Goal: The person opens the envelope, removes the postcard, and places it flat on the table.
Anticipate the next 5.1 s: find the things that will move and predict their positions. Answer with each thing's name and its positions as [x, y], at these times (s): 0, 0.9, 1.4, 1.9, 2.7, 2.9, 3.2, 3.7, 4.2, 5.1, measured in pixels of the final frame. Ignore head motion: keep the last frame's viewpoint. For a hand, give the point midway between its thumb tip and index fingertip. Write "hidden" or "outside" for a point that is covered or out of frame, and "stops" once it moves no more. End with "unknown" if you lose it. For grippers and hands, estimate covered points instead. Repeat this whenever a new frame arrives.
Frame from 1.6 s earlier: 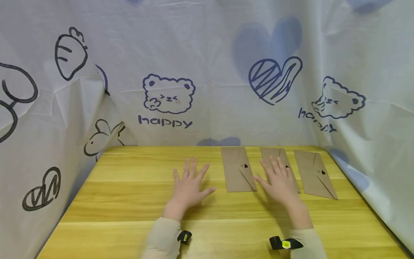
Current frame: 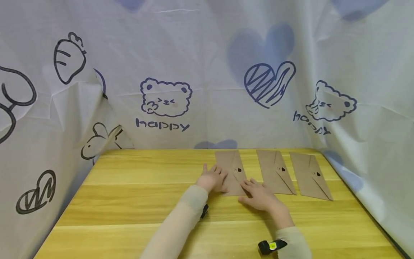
brown envelope with heart: [231, 173] [215, 179] [201, 185] [185, 191] [154, 197] [148, 199] [140, 201] [124, 202] [112, 204] [112, 203]
left hand: [226, 178] [209, 184] [197, 191] [180, 198] [151, 205] [145, 206] [136, 208] [119, 211] [109, 210] [106, 212]
right hand: [237, 187] [221, 197] [209, 204] [193, 213] [164, 220] [158, 223] [150, 225] [134, 226] [119, 229] [110, 221]

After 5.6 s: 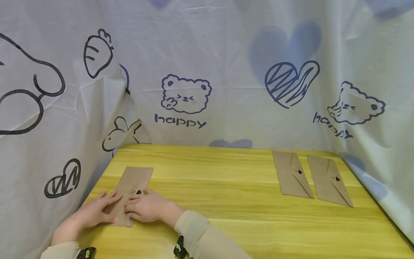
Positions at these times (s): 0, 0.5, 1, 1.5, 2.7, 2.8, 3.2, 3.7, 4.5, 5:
right hand: [129, 210] [130, 211] [134, 209] [145, 209] [146, 202] stops

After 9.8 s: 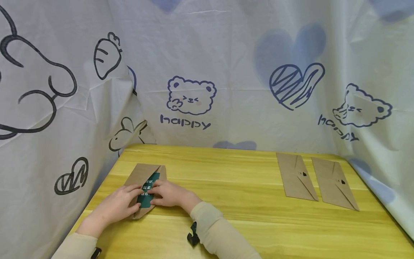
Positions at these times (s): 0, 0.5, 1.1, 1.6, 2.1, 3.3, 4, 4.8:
green postcard with white text: [147, 190] [148, 190] [151, 190] [151, 187] [151, 188] [154, 186] [160, 185] [172, 187]
right hand: [151, 193] [153, 194] [158, 194] [155, 184] [158, 181] [162, 177] [168, 176] [180, 178]

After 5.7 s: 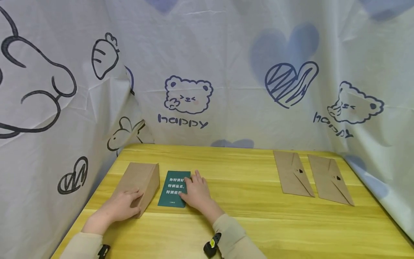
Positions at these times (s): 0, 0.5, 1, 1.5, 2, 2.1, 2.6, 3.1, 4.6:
left hand: [145, 196] [145, 196] [145, 197] [145, 186] [157, 172] [160, 172] [194, 168] [226, 173] [279, 185]
right hand: [182, 183] [180, 184] [180, 185] [182, 181] [206, 177] [212, 177] [243, 178] [270, 180] [295, 188]

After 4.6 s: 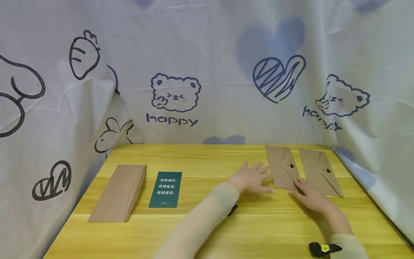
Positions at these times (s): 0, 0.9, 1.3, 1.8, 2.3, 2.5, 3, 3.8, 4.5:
brown envelope with heart: [283, 168] [277, 171] [267, 173] [255, 176] [243, 180] [239, 182] [226, 187] [207, 187] [201, 188]
left hand: [270, 180] [270, 190] [260, 193] [248, 196] [235, 202] [230, 204] [217, 211] [197, 210] [194, 196]
right hand: [286, 183] [280, 185] [271, 188] [261, 192] [251, 198] [247, 200] [235, 207] [214, 209] [208, 208]

